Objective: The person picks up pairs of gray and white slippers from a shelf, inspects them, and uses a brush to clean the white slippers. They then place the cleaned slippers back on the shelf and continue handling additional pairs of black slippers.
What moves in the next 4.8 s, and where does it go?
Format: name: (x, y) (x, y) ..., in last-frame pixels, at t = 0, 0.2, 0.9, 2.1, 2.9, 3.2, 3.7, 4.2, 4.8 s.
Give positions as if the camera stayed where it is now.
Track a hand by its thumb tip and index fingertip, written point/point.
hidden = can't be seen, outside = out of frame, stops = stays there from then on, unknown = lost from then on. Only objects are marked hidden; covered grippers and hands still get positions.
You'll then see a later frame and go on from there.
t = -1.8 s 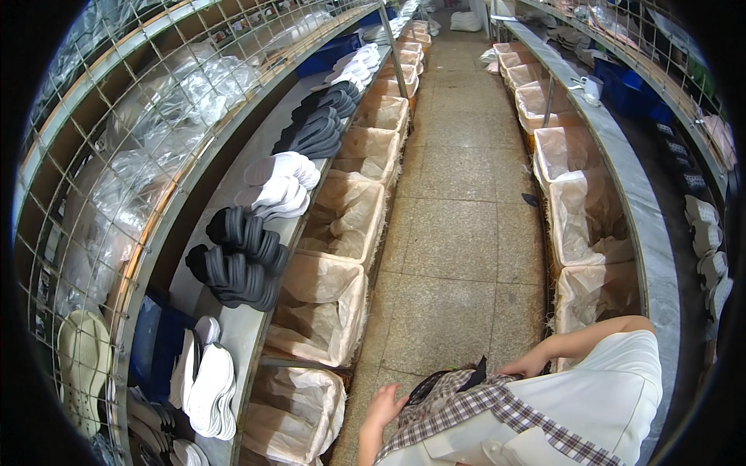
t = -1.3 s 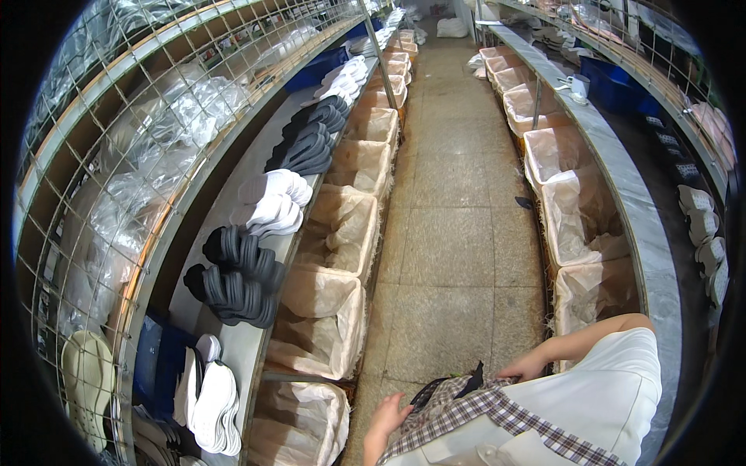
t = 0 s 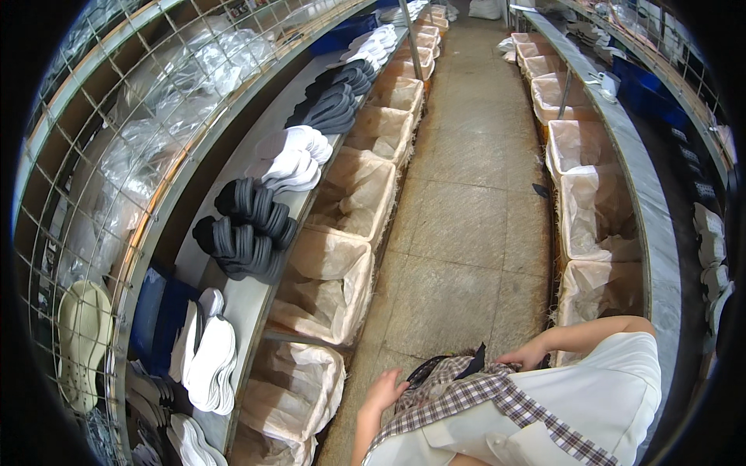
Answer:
left hand: (408, 383)/(400, 369) (410, 383)/(402, 369) (410, 384)/(402, 370) (357, 411)/(342, 403) outside/(302, 465) outside (168, 451)/(159, 439) (159, 379)/(168, 379) (145, 373)/(153, 368)
right hand: (515, 380)/(492, 367) (514, 380)/(489, 368) (522, 377)/(493, 367) (454, 357)/(444, 349) (365, 446)/(356, 437) outside/(362, 456) outside outside/(223, 452) (205, 456)/(210, 439)

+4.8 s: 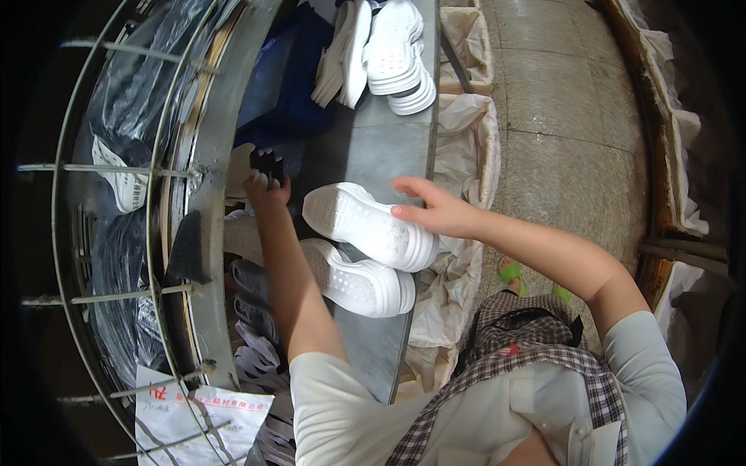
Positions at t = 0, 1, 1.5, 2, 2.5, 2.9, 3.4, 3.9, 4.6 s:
stack of white soles with black treads: (254, 170) (605, 278) (553, 307) (558, 332) (567, 333) (562, 330) (555, 308) (584, 341) (570, 334)
left hand: (251, 174)/(261, 171) (585, 310)/(567, 276) (538, 273)/(544, 259) (573, 293)/(599, 306) (569, 307)/(597, 313) (548, 303)/(576, 300) (506, 306)/(534, 291) (514, 345)/(537, 324) (520, 358)/(525, 321)
right hand: (396, 213)/(396, 184) (641, 276)/(612, 263) (607, 284)/(565, 295) (591, 295)/(554, 313) (598, 328)/(572, 303) (597, 358)/(584, 298) (584, 359)/(586, 286) (606, 310)/(614, 279) (623, 348)/(611, 306)

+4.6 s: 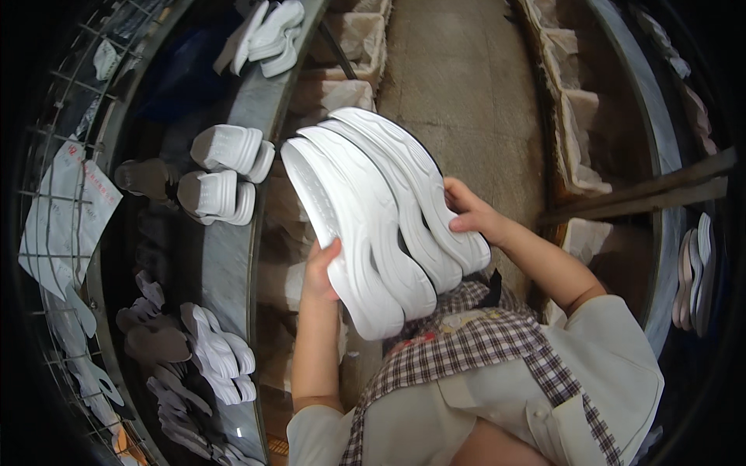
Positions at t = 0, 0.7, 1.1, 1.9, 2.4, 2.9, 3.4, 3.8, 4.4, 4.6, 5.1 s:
stack of white soles with black treads: (385, 216) (357, 234) (359, 236) (365, 249) (366, 249) (356, 245) (383, 242) (389, 222) (447, 296) (448, 317) (306, 257)
single white sole with black tread: (217, 147) (217, 147) (217, 147) (217, 147) (217, 147) (217, 147) (219, 145) (310, 184) (432, 317) (434, 333) (281, 257)
left hand: (335, 242)/(347, 217) (310, 241)/(333, 221) (323, 246)/(353, 223) (288, 246)/(317, 221) (334, 237)/(330, 221) (326, 227)/(323, 216) (259, 166)/(225, 144) (349, 254)/(322, 217) (373, 287)/(381, 275) (378, 315)/(383, 302) (287, 292)/(270, 285)
right hand: (451, 223)/(431, 190) (416, 241)/(395, 199) (422, 214)/(382, 186) (428, 220)/(393, 208) (411, 224)/(380, 212) (394, 221)/(373, 210) (400, 215)/(386, 206) (406, 193)/(394, 191) (421, 277)/(416, 290) (421, 293)/(416, 312) (434, 249)/(435, 250)

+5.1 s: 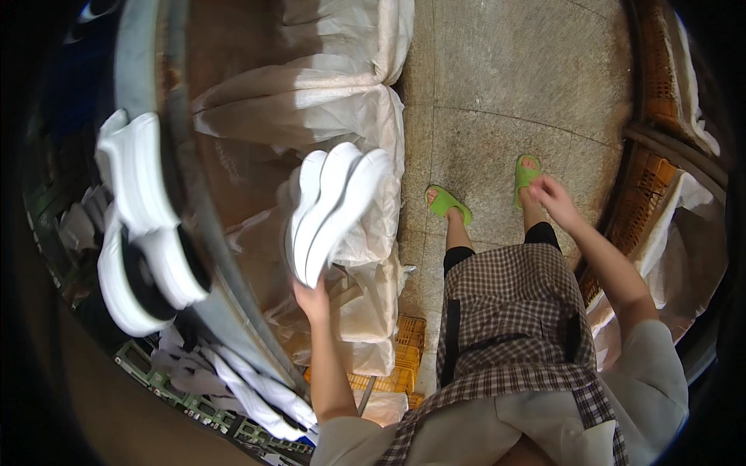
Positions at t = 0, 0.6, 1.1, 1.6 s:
stack of white soles with black treads: (338, 210) (359, 136) (361, 137) (354, 138)
single white sole with black tread: (301, 216) (325, 145) stops
left hand: (322, 272)/(297, 264) (381, 176)/(355, 166) (346, 157)/(335, 152) (376, 218)/(361, 207)
right hand: (532, 188)/(530, 184) (544, 224)/(545, 228) (532, 224)/(533, 228) (535, 225)/(536, 228)

